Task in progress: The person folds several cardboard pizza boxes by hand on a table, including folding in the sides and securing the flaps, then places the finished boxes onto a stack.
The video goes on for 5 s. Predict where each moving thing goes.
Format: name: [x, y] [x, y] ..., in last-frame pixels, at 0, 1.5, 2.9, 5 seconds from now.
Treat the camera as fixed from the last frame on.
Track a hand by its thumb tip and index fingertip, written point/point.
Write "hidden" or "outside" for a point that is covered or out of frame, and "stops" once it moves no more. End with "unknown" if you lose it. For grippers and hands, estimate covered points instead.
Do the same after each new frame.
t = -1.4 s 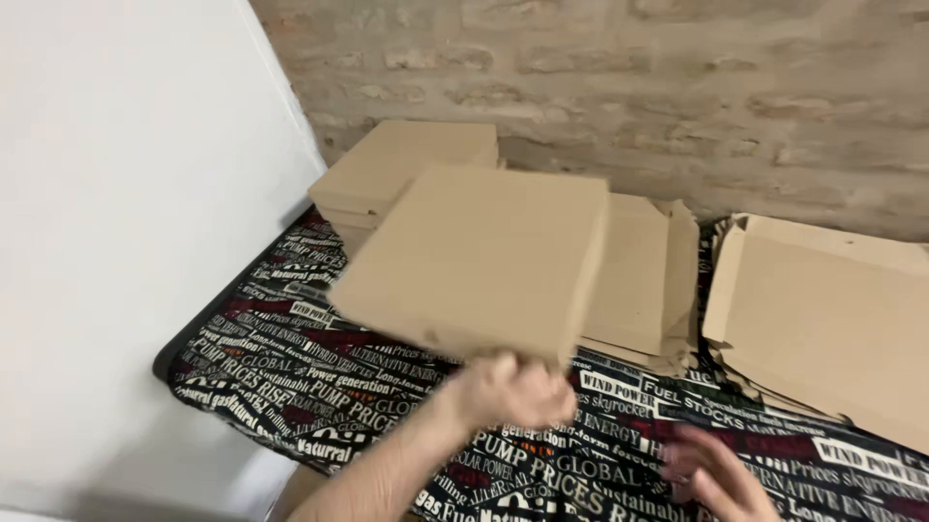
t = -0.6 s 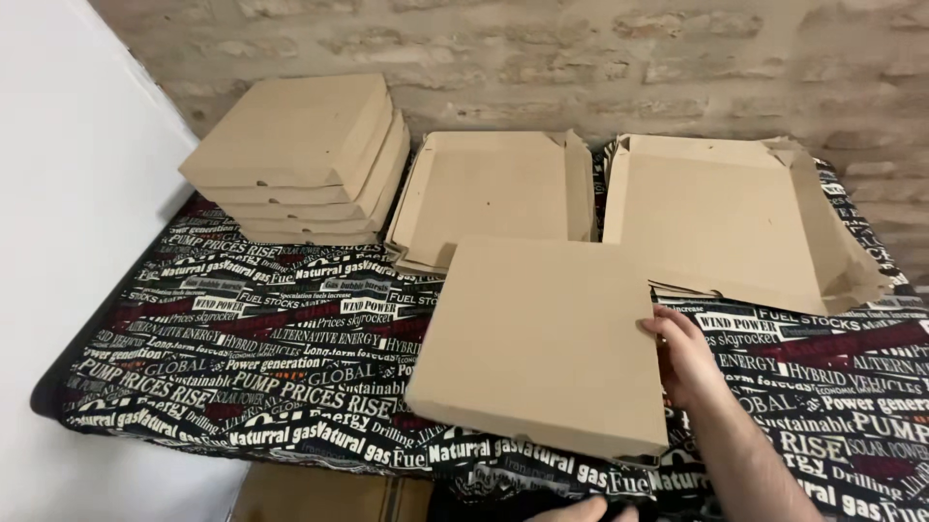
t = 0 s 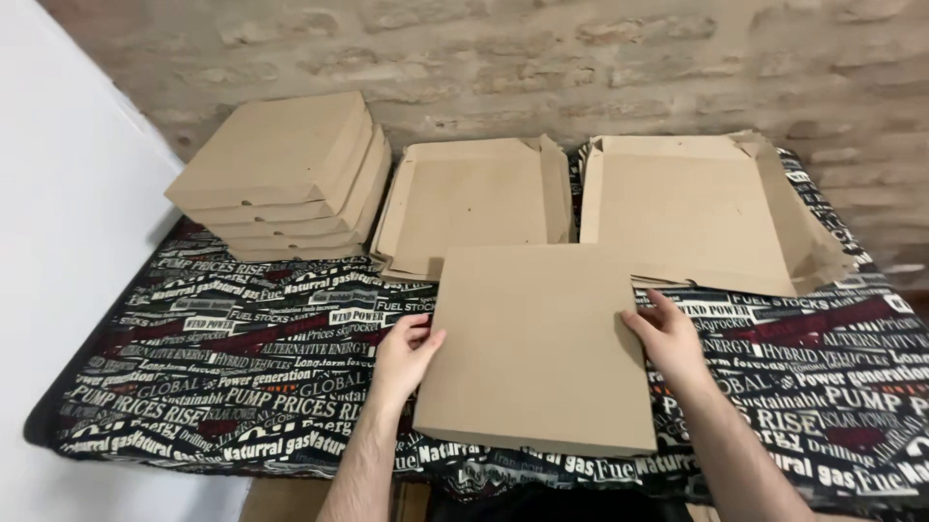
brown cardboard pizza box lid: [536, 342] [810, 269] [790, 294] [790, 294]
brown cardboard pizza box base: hidden [532, 342] [532, 340] [573, 254]
left hand: [448, 333]/[430, 320] [436, 353]/[429, 330] [436, 356]/[428, 344] outside
right hand: [619, 314]/[646, 294] [895, 428]/[927, 421] [627, 451]/[629, 419] [541, 381]/[553, 387]

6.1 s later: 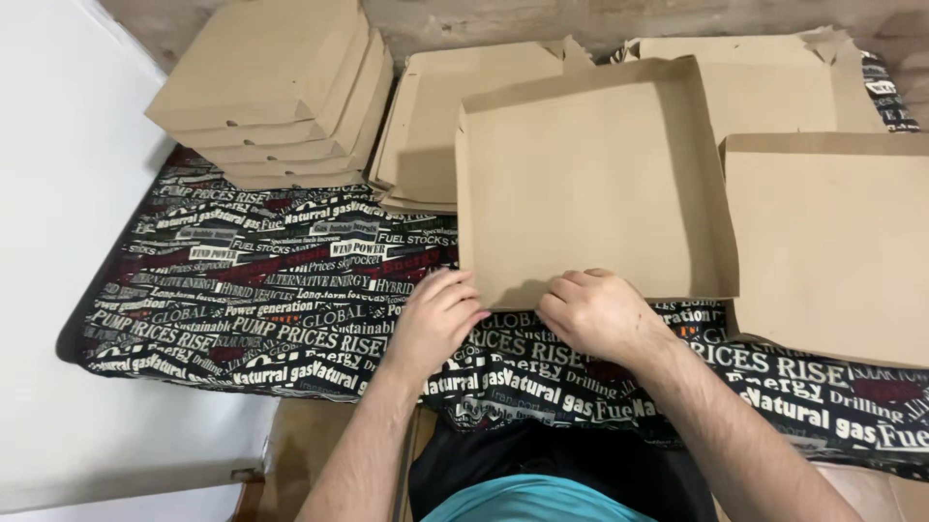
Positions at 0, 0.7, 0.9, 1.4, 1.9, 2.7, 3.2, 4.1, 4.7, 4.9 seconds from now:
brown cardboard pizza box base: [592, 188] [577, 215] [574, 214] [577, 217] [557, 206] [517, 196] [519, 195] [531, 162] [555, 184] [555, 185]
left hand: [490, 313]/[483, 306] [492, 318]/[493, 317] [491, 321]/[488, 316] [480, 324]/[477, 325] [458, 301]/[464, 286] [458, 279]/[451, 253] [491, 306]/[485, 305] [449, 272]/[400, 234] [516, 309]/[503, 282] [511, 302]/[501, 288]
right hand: [539, 306]/[552, 307] [512, 317]/[519, 315] [512, 312]/[519, 309] [527, 319]/[530, 306] [606, 294]/[608, 297] [515, 290]/[525, 284] [518, 286]/[523, 279] [597, 252]/[608, 243] [538, 285]/[547, 276] [532, 289]/[547, 287]

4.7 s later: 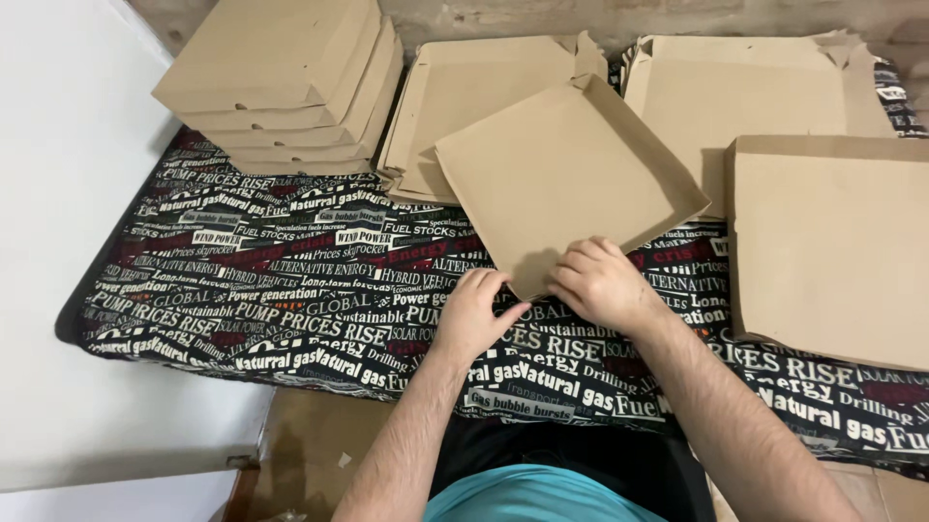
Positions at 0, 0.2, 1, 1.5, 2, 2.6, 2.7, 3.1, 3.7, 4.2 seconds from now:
brown cardboard pizza box base: [568, 183] [567, 184] [566, 188] [568, 186] [546, 180] [531, 181] [528, 177] [533, 188] [572, 184] [573, 189]
left hand: [523, 307]/[511, 279] [519, 300]/[509, 286] [517, 305]/[515, 304] [518, 303]/[519, 301] [449, 271]/[451, 269] [433, 266]/[389, 247] [445, 265]/[385, 249] [516, 296]/[463, 237] [502, 290]/[499, 287] [510, 298]/[504, 294]
right hand: [547, 283]/[556, 275] [541, 287]/[556, 286] [534, 284]/[549, 288] [537, 282]/[550, 283] [611, 257]/[618, 229] [648, 245]/[643, 222] [637, 243]/[635, 229] [537, 288]/[543, 288] [533, 282]/[548, 283] [527, 285]/[543, 288]

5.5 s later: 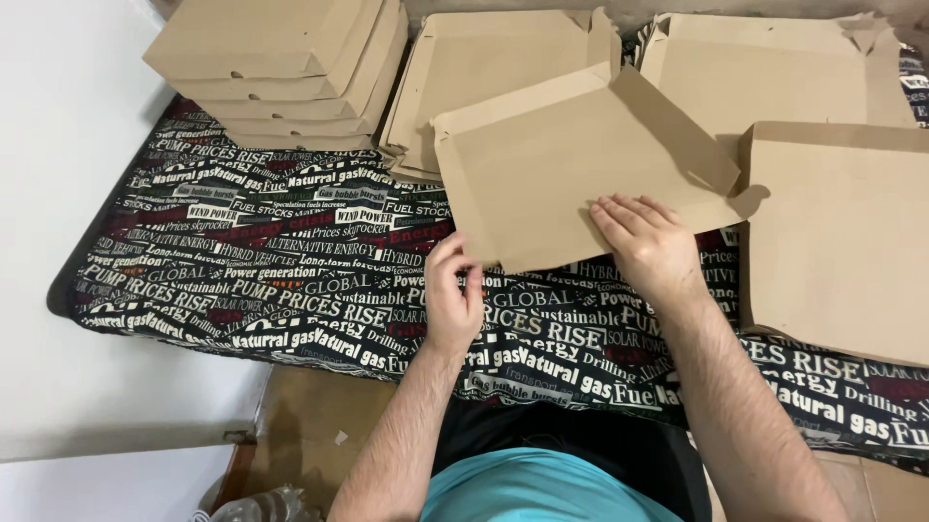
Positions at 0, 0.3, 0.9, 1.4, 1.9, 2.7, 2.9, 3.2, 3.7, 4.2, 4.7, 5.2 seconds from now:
brown cardboard pizza box base: [578, 173] [575, 130] [485, 76] [475, 82] [486, 88] [486, 94] [485, 92] [479, 89] [486, 92] [502, 99] [490, 95] [493, 91]
left hand: [481, 264]/[469, 255] [497, 265]/[473, 230] [515, 282]/[511, 267] [518, 285]/[513, 277] stops
right hand: [608, 228]/[593, 212] [611, 166]/[589, 140] [495, 120]/[485, 112] [473, 156]/[471, 146] [491, 162]/[488, 143] [459, 189]/[458, 167] [477, 202]/[468, 166] [519, 184]/[514, 173] [591, 132]/[600, 139] [595, 137]/[600, 145] [557, 147]/[564, 134] [544, 203]/[552, 170]

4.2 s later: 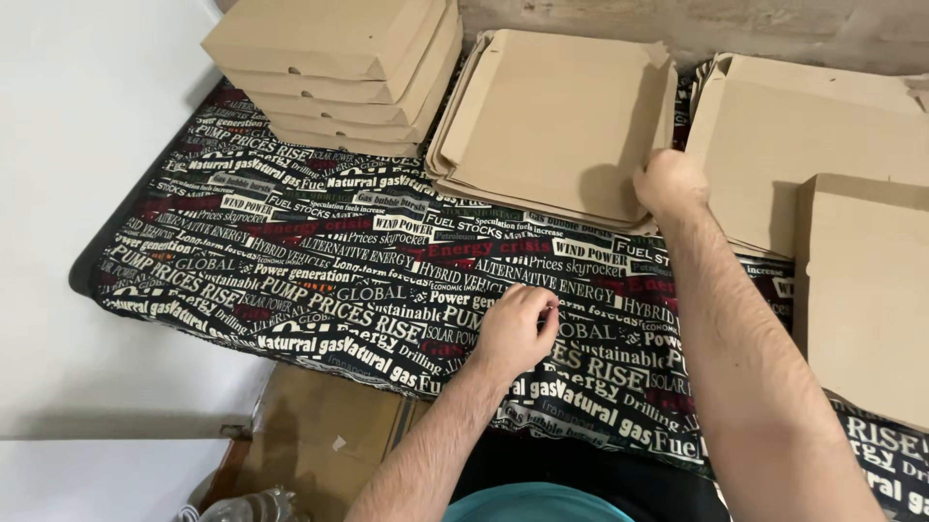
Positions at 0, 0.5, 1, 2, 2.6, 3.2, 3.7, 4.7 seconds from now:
brown cardboard pizza box lid: [874, 294] [874, 294] [874, 294] [874, 294] [874, 294] outside [877, 237] [705, 230]
brown cardboard pizza box base: [560, 125] [555, 120] [576, 113] stops
right hand: [643, 170]/[646, 178] [607, 177]/[615, 164] [590, 233]/[600, 200] [596, 240]/[635, 193] [767, 413]/[800, 354] [889, 408]/[877, 387] [736, 327]/[716, 310] [585, 306]/[591, 307]

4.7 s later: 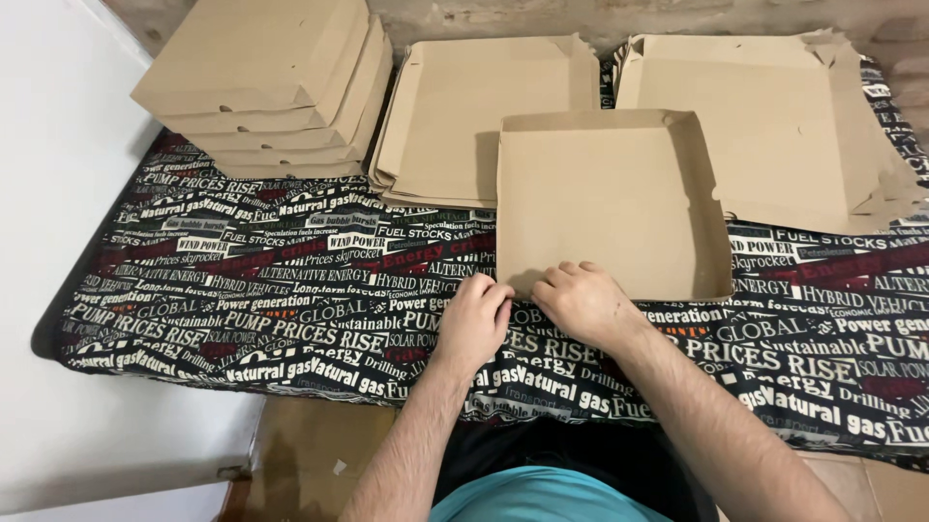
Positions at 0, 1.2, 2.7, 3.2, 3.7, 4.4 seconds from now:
brown cardboard pizza box lid: [607, 207] [584, 210] [595, 194] [596, 195] [596, 194] [554, 208]
left hand: [509, 303]/[509, 299] [467, 284]/[466, 277] [511, 302]/[514, 292] [510, 301]/[510, 291] [509, 302]/[514, 296] [433, 288]/[435, 280]
right hand: [537, 295]/[545, 295] [684, 306]/[687, 304] [539, 291]/[542, 284] [537, 287]/[540, 284] [532, 287]/[534, 283] [686, 304]/[670, 287]

